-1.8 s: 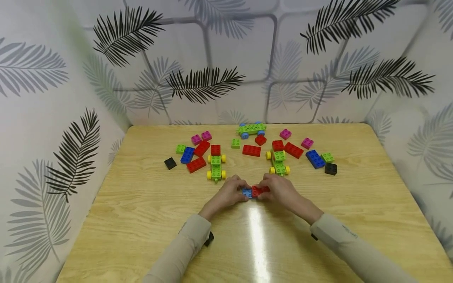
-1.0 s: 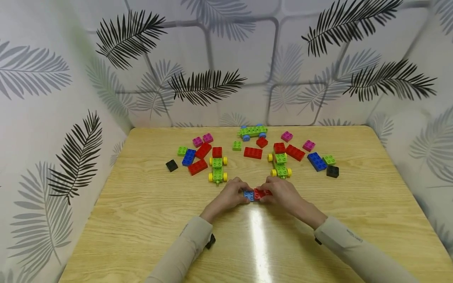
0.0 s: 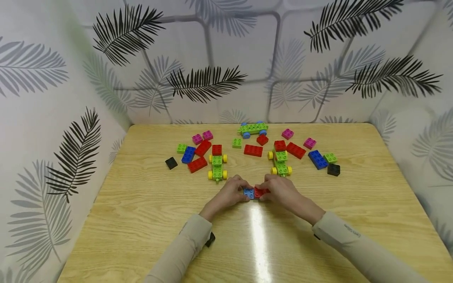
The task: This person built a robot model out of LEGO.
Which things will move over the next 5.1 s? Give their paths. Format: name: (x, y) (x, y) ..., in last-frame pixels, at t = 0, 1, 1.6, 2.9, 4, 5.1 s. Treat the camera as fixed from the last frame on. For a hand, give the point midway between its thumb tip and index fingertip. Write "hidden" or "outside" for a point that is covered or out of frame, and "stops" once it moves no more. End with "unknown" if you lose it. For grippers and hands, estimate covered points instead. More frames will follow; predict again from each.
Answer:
red 2x4 brick: (197, 164) (197, 164) (200, 162) (244, 191) (250, 193) (252, 194)
left hand: (251, 190) (244, 185) (204, 158) (247, 187) (253, 191) (251, 190)

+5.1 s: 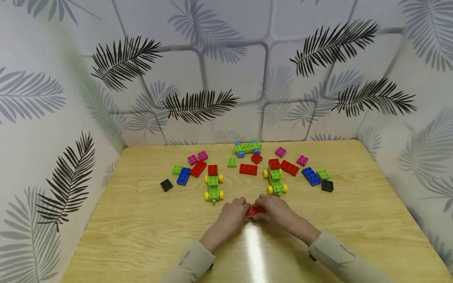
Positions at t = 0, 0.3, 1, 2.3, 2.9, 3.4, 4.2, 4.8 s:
red 2x4 brick: (259, 211) (259, 211) (253, 214) (241, 187) hidden hidden hidden (250, 184)
red 2x4 brick: (249, 212) (248, 212) (240, 214) (225, 184) (223, 184) (224, 184) (225, 184) (228, 185)
green brick car with yellow wheels and red top: (214, 184) (214, 184) (214, 184) (220, 204) stops
left hand: (248, 208) (248, 209) (216, 165) (225, 179) stops
right hand: (252, 208) (252, 208) (243, 207) (235, 183) (229, 182) (229, 181) (228, 182) (271, 162)

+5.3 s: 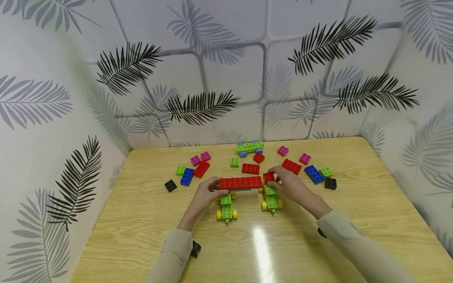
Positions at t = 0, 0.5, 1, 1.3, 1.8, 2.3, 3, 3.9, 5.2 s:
light blue brick: (241, 191) (242, 190) (242, 190) (245, 191) (248, 192) stops
red 2x4 brick: (251, 182) (252, 183) (251, 182) (256, 183) (259, 183) stops
red 2x4 brick: (230, 183) (230, 184) (229, 183) (234, 185) (237, 185) stops
green brick car with yellow wheels and red top: (270, 194) (268, 201) (267, 202) (266, 204) stops
left hand: (229, 181) (229, 182) (229, 181) (233, 181) (235, 182) (236, 182) (236, 183) (236, 181) (243, 179)

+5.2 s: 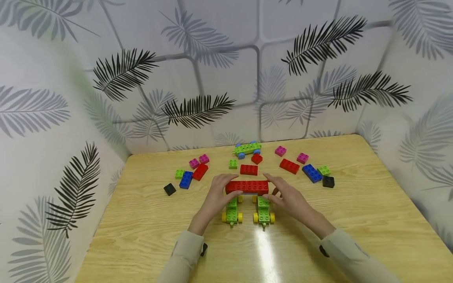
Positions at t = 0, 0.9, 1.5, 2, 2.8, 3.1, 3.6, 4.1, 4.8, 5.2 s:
black square brick: (328, 182) (328, 182) (323, 183) (276, 177) (268, 180) (268, 181) (267, 181) (268, 182) hidden hidden
left hand: (241, 180) (246, 183) (246, 184) (246, 184) (245, 184) (246, 184) (246, 184) (247, 185) (239, 176) (186, 176)
right hand: (263, 182) (324, 177) (315, 179) (273, 176) (264, 179) (264, 180) (265, 180) (259, 182) stops

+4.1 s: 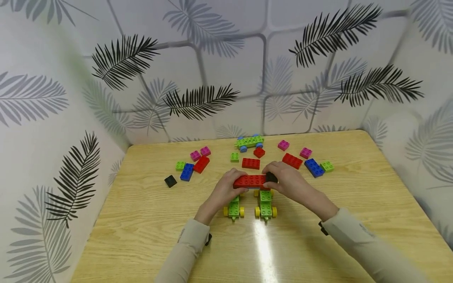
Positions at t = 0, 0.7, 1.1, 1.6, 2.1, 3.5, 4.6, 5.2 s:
black square brick: (171, 181) (171, 181) (171, 181) (171, 175) (226, 177) (231, 179) stops
left hand: (249, 179) (241, 170) (187, 169) (182, 170) (231, 173) (237, 176) stops

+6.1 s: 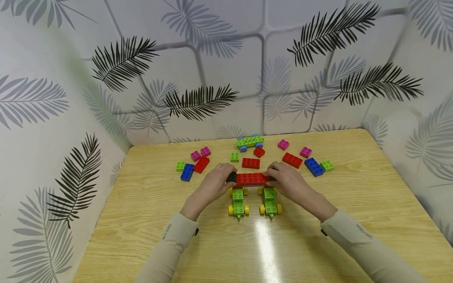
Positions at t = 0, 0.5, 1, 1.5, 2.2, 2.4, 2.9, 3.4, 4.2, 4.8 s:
lime green square brick: (180, 167) (180, 167) (180, 167) (180, 167) (183, 165) (183, 166) (211, 155) (246, 173) stops
left hand: (237, 175) (237, 175) (237, 174) (233, 166) (188, 164) (188, 164) (218, 153) (251, 171) stops

